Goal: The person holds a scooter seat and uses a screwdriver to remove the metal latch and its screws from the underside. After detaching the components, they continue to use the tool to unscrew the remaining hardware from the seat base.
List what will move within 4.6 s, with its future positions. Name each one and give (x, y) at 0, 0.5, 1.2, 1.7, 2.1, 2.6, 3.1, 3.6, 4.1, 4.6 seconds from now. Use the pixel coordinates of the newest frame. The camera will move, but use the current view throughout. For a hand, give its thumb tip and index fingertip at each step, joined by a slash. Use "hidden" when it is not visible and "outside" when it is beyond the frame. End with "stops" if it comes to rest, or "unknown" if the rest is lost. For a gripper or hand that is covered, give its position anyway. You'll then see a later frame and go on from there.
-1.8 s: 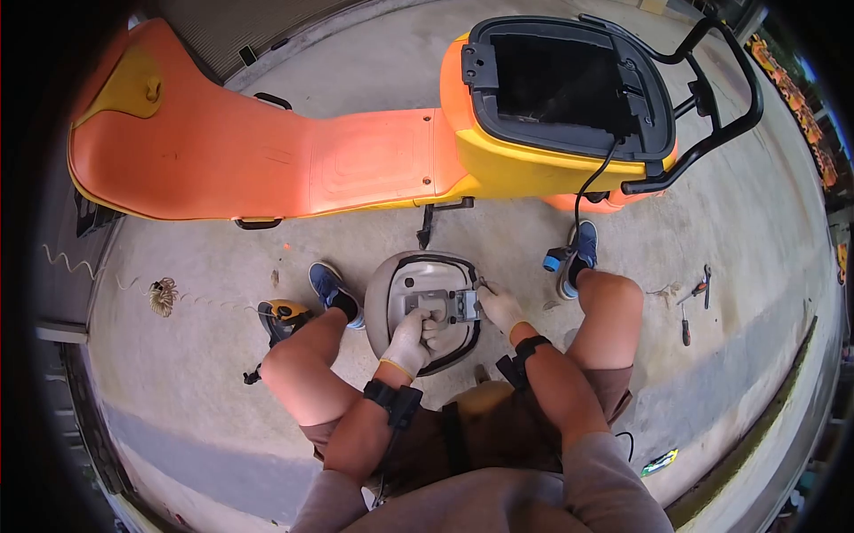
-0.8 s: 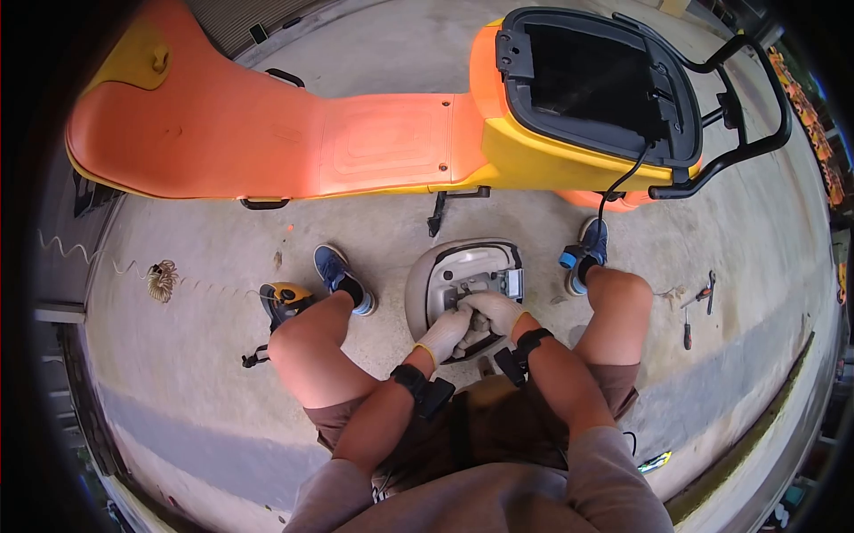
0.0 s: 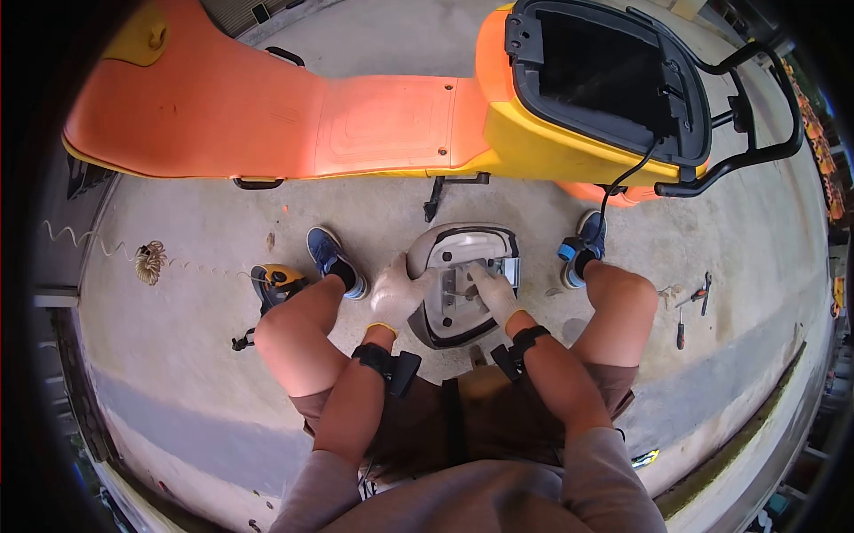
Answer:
gray scooter seat: (460, 282) (459, 279) (463, 277) (461, 276) (461, 277) (464, 279) (465, 276) (465, 264) (471, 264) (474, 268)
small metal wrench: (470, 283) (478, 286) (474, 298) (459, 304) (460, 299) (466, 300) (479, 295) (505, 271) (503, 263) (509, 248)
left hand: (432, 272)/(404, 258) (432, 262)/(399, 250) (438, 267)/(401, 249) (432, 272)/(402, 247) (426, 276)/(401, 247) (431, 282)/(407, 250) (439, 277)/(414, 247) (448, 274)/(424, 239) (454, 270)/(428, 235) (457, 269)/(430, 236)
right hand: (471, 268)/(469, 281) (475, 274)/(464, 275) (477, 269)/(465, 288) (458, 305)/(471, 307) (454, 309)/(473, 305) (463, 308)/(478, 301) (475, 302)/(488, 295) (509, 273)/(518, 277) (514, 259)/(520, 252) (522, 219)/(525, 220)

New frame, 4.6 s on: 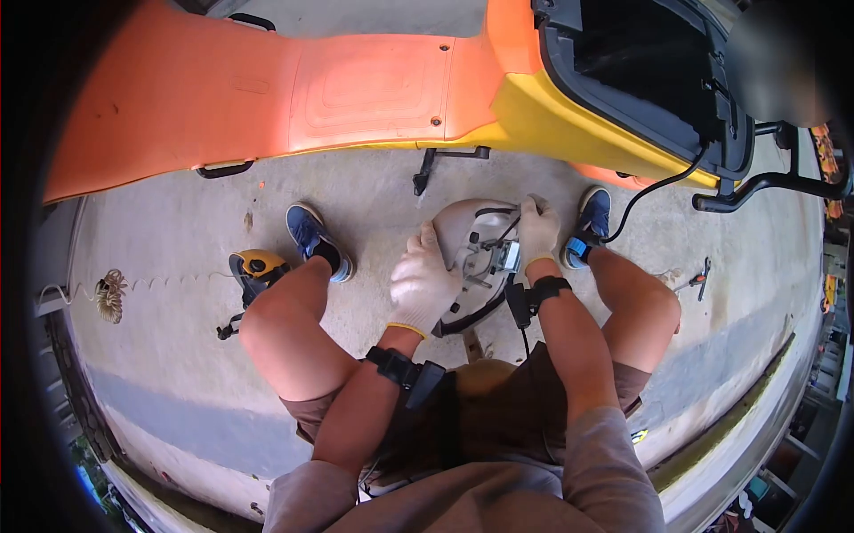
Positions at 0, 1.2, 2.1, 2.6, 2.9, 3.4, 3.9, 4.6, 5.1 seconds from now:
small metal wrench: (510, 231) (489, 291) (480, 277) (494, 248) (499, 237) (512, 222) hidden hidden (503, 263)
right hand: (526, 199)/(529, 199) (487, 294)/(483, 281) (481, 281)/(488, 267) (500, 257)/(505, 252) (511, 233)/(521, 223) (516, 208)/(513, 207) (508, 211)/(513, 202) (503, 287)/(500, 292) (500, 274)/(496, 272)

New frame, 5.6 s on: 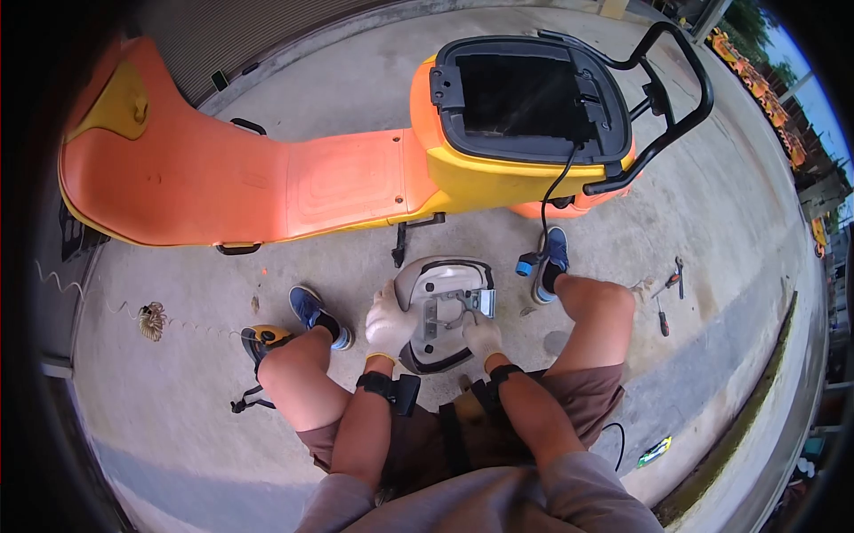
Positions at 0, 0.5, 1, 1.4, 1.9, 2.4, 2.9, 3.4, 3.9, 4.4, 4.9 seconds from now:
gray scooter seat: (440, 312) (424, 313) (425, 310) (421, 304) (418, 299) (419, 302) (416, 309) stops
small metal wrench: (464, 306) (442, 319) (436, 320) (438, 322) (443, 294) (439, 271) (434, 296) (436, 301) (438, 304) (439, 308) (429, 319)
right hand: (468, 313)/(470, 313) (445, 320)/(445, 320) (433, 322)/(436, 320) (446, 323)/(446, 314) (446, 282)/(446, 279) (437, 266)/(447, 246) (426, 298)/(431, 300) (427, 296)/(428, 299) (431, 283)/(438, 268) (443, 314)/(438, 327) (434, 315)/(429, 318)

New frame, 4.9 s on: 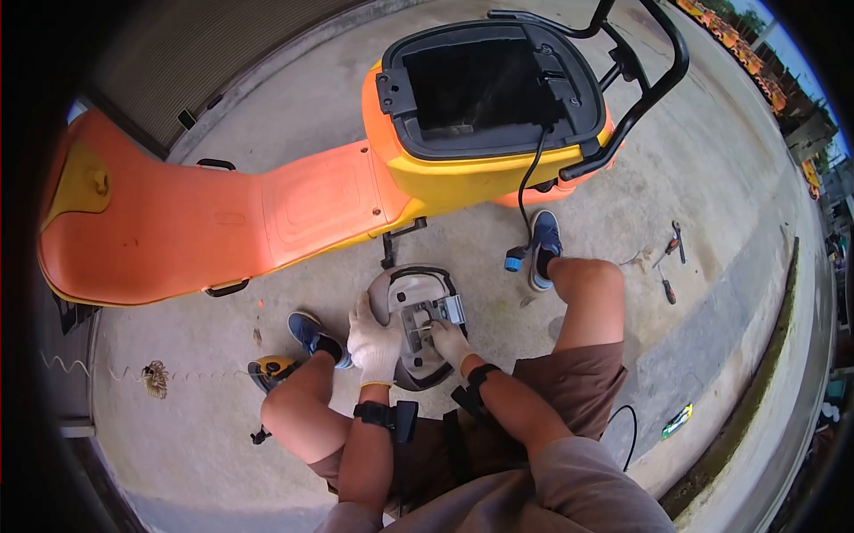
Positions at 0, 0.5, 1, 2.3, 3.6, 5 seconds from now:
small metal wrench: (427, 326) (440, 314) (429, 292) hidden hidden hidden
right hand: (431, 322)/(427, 325) (441, 322)/(443, 317) (419, 297)/(430, 305) (414, 306)/(422, 309) (430, 299)/(436, 299) (416, 307)/(422, 311)

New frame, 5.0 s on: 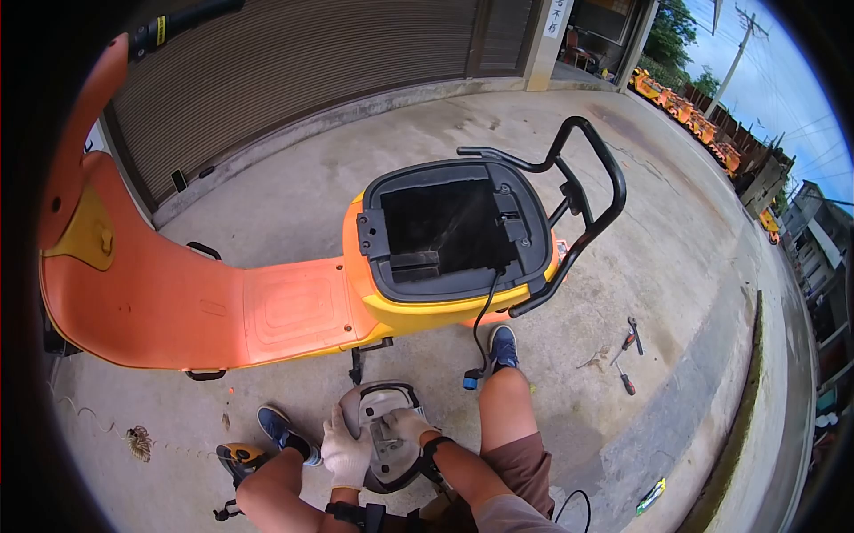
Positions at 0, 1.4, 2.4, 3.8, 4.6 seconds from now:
left hand: (364, 431)/(332, 405) (371, 433)/(339, 403) (371, 432)/(340, 403) (378, 435)/(348, 404) (379, 436)/(351, 404)

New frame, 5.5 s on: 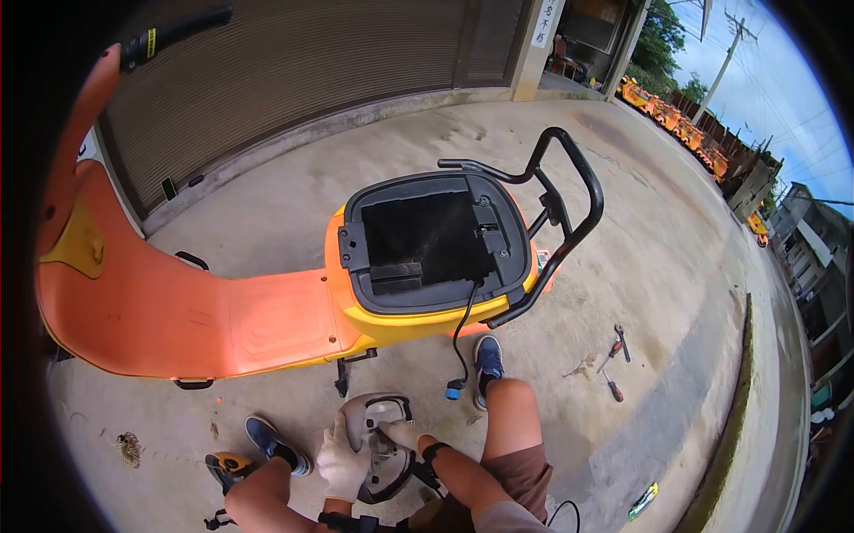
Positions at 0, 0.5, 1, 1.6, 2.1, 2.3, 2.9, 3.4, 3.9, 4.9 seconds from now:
gray scooter seat: (376, 445) (376, 444) (377, 444) (377, 445) (382, 443) (384, 444) (379, 444) (371, 443) (343, 431) (354, 433)
right hand: (379, 422)/(384, 438) (380, 432)/(385, 429) (377, 426)/(382, 431) (380, 421)/(385, 438) (382, 421)/(385, 431) (377, 423)/(381, 435) (386, 421)/(388, 436) (384, 431)/(388, 428) (336, 428)/(330, 433) (398, 432)/(400, 417)

